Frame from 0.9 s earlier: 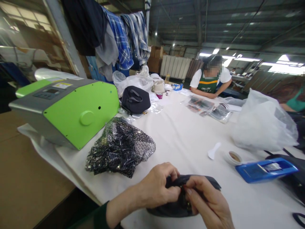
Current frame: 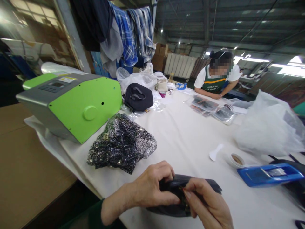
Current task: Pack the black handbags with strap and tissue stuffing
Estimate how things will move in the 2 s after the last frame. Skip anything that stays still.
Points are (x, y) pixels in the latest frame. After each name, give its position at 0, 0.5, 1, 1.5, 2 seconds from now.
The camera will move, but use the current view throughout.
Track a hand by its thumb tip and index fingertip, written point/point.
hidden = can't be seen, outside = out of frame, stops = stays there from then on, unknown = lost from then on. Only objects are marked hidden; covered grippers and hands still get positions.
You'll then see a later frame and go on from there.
black leather handbag: (177, 198) (177, 196) (176, 197) (172, 191) (171, 189)
left hand: (180, 202)/(169, 188) (174, 194)/(166, 189) (169, 194)/(171, 189) (164, 199)/(162, 188) (172, 209)/(157, 173)
right hand: (189, 188)/(186, 194) (188, 189)/(186, 194) (186, 188)/(185, 193) (181, 183)/(180, 189) (166, 191)/(166, 201)

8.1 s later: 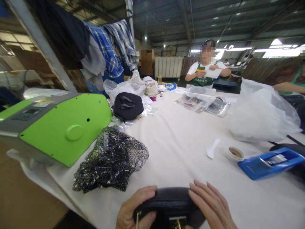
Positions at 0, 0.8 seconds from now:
black leather handbag: (169, 209) (164, 214)
left hand: (152, 213)/(153, 195) outside/(153, 201)

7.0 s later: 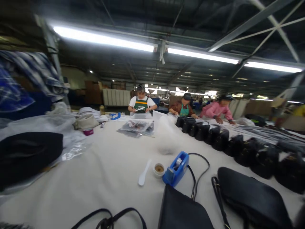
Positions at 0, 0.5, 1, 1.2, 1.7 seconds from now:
black shoulder strap with gold clasp: (112, 218) (130, 218) (126, 225) (136, 214) outside

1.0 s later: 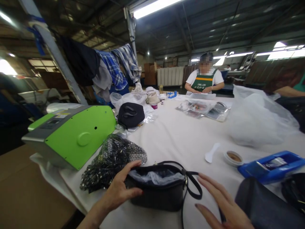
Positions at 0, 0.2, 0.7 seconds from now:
black leather handbag: (157, 189) (158, 188) (164, 176)
black shoulder strap with gold clasp: (193, 181) (201, 180) (207, 202)
left hand: (140, 189)/(139, 162) (142, 185)/(141, 166) (162, 159)/(162, 145)

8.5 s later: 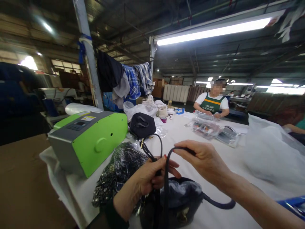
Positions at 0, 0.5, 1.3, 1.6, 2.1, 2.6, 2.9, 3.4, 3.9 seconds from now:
black shoulder strap with gold clasp: (167, 169) (164, 162) (162, 167) (158, 168) (157, 169) (166, 174) (165, 173) (160, 170) (164, 170)
left hand: (169, 154)/(177, 166) (176, 179)/(175, 177) (180, 175)/(170, 171) (165, 164)/(161, 162) (162, 160)/(155, 157) (176, 171)/(167, 166) (173, 173)/(168, 170) (176, 178)/(167, 171) (178, 186)/(174, 173)
right hand: (176, 150)/(173, 152) (172, 130)/(172, 128) (158, 137)/(156, 144) (165, 177)/(164, 153) (187, 192)/(177, 186) (174, 165)/(172, 153) (155, 158)/(155, 154) (155, 158)/(156, 154) (156, 161)/(156, 164)

